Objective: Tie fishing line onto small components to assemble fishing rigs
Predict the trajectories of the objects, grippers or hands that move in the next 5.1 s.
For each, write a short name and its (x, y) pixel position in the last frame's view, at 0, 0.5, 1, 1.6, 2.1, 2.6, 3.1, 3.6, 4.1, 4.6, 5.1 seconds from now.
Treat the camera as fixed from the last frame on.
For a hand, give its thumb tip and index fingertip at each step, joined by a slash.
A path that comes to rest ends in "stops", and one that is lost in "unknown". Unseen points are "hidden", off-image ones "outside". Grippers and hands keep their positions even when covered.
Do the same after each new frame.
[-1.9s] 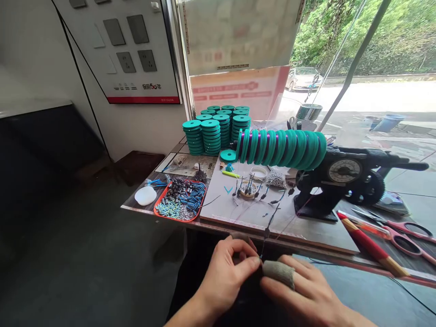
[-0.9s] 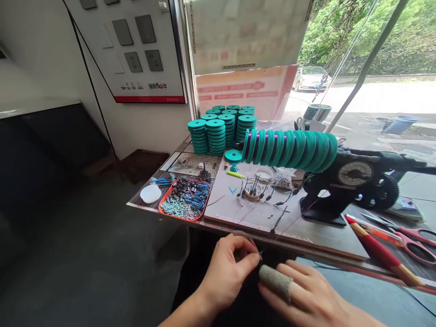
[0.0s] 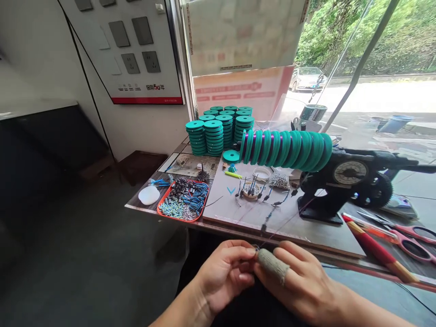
fishing line rig with small sinker and beads: (264, 228) (261, 227) (258, 226) (265, 230) (271, 234) (254, 223) (283, 247) (281, 245) (278, 241) (271, 234) (264, 227)
left hand: (259, 254)/(252, 252) (247, 254)/(260, 250) (259, 255)/(252, 251) (249, 253)/(261, 254) (257, 257)/(252, 255) (253, 250)/(253, 255) (277, 279)/(272, 273) (281, 274)/(276, 277) (265, 273)/(273, 281) (241, 251)/(253, 243) (259, 258)/(251, 254)
right hand: (276, 277)/(257, 274) (237, 224)/(243, 233) (274, 277)/(254, 276) (237, 230)/(240, 234) (277, 287)/(254, 280) (255, 259)/(268, 274) (274, 277)/(277, 288) (276, 285)/(284, 300) (280, 299)/outside (231, 229)/(234, 232) (285, 271)/(264, 266)

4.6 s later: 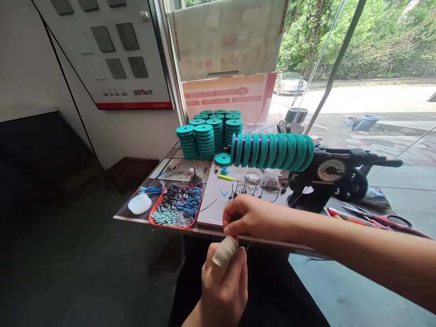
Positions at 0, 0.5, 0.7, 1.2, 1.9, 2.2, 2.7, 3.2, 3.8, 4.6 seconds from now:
fishing line rig with small sinker and beads: (264, 236) (257, 229) (263, 236) (273, 246) (279, 250) (277, 249) (271, 245) (274, 246) (269, 242) (273, 239)
left hand: (236, 256)/(248, 247) (254, 262)/(247, 258) (256, 268)/(249, 261) (269, 277)/(263, 280) (276, 285)/(270, 281) (275, 285)/(271, 284) (266, 281)/(269, 284) (269, 277)/(268, 284) (262, 264)/(261, 272) (264, 268)/(264, 277)
right hand: (226, 235)/(229, 238) (280, 272)/(260, 270) (271, 287)/(253, 284) (267, 281)/(272, 293) (262, 267)/(269, 279) (276, 290)/(282, 304) unknown

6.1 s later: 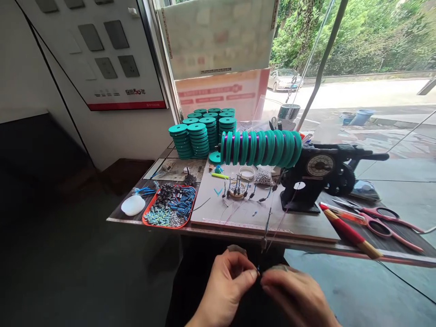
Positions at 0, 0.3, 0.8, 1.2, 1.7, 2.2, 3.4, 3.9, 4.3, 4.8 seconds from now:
left hand: (259, 273)/(255, 273) (262, 276)/(263, 281) (262, 275)/(262, 280) (264, 274)/(261, 279) (249, 256)/(253, 259) (244, 255)/(246, 266) (240, 258)/(253, 273) (259, 274)/(253, 271) (263, 279)/(258, 275) (267, 277)/(261, 282)
right hand: (268, 286)/(265, 292) (271, 284)/(272, 293) (267, 286)/(271, 298) (257, 275)/(253, 286) (234, 252)/(238, 254) (237, 240)/(240, 247) (227, 231)/(231, 231) (282, 301)/(261, 291) (269, 273)/(264, 280) (273, 290)/(274, 301)

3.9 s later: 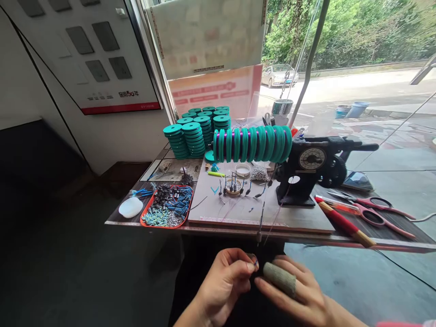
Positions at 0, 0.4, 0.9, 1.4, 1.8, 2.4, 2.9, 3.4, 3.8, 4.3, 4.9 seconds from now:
fishing line rig with small sinker and beads: (259, 237) (262, 240) (263, 241) stops
left hand: (255, 269)/(249, 267) (259, 273)/(254, 270) (263, 271)/(258, 276) (269, 278)/(264, 278) (273, 291)/(269, 285) (269, 279)/(270, 285) (274, 289)/(268, 287) (268, 283)/(264, 285) (267, 284)/(266, 284) (270, 287)/(268, 284) (271, 285)/(268, 285)
right hand: (277, 294)/(257, 285) (265, 268)/(260, 275) (269, 284)/(270, 295) (267, 272)/(266, 278) (286, 277)/(271, 271) (286, 295)/(270, 275) (283, 292)/(270, 275) (283, 286)/(266, 273) (281, 285)/(266, 273) (285, 293)/(267, 276) (287, 286)/(266, 274)

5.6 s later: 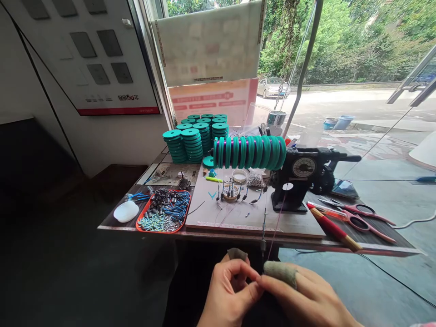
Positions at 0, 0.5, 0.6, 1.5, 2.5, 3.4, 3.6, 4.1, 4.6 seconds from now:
left hand: (271, 287)/(265, 290) (267, 287)/(263, 284) (264, 290)/(264, 285) (251, 297)/(257, 281) (262, 282)/(254, 279) (251, 277)/(257, 281) (256, 276)/(259, 279) (267, 270)/(265, 281) (264, 266)/(260, 278)
right hand: (279, 291)/(258, 280) (266, 274)/(263, 281) (265, 271)/(263, 278) (255, 277)/(256, 286) (257, 288)/(246, 291) (261, 282)/(261, 298) (276, 260)/(275, 272) (276, 253)/(273, 264) (258, 283)/(258, 296)

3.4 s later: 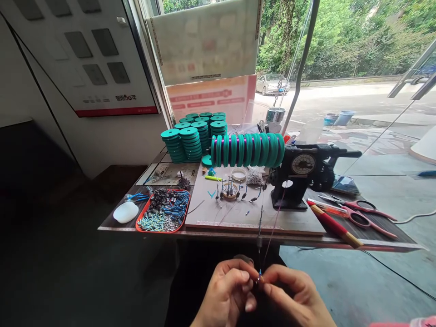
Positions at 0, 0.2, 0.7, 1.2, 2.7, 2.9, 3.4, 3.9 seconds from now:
fishing line rig with small sinker and beads: (260, 242) (262, 243) (262, 244) (259, 243) (248, 202) (246, 199) (227, 219) (230, 221)
left hand: (250, 276)/(256, 280) (255, 274)/(258, 277) (266, 268)/(265, 279) (263, 264)/(259, 277) (225, 192)/(218, 202) (217, 194)/(209, 200) (224, 233)/(226, 234) (223, 232)/(226, 233)
right hand: (261, 280)/(261, 296) (275, 258)/(274, 270) (276, 251)/(273, 262) (257, 281)/(258, 294) (183, 220)/(181, 219) (195, 240)/(192, 246) (247, 238)/(245, 234) (244, 244)/(241, 241)

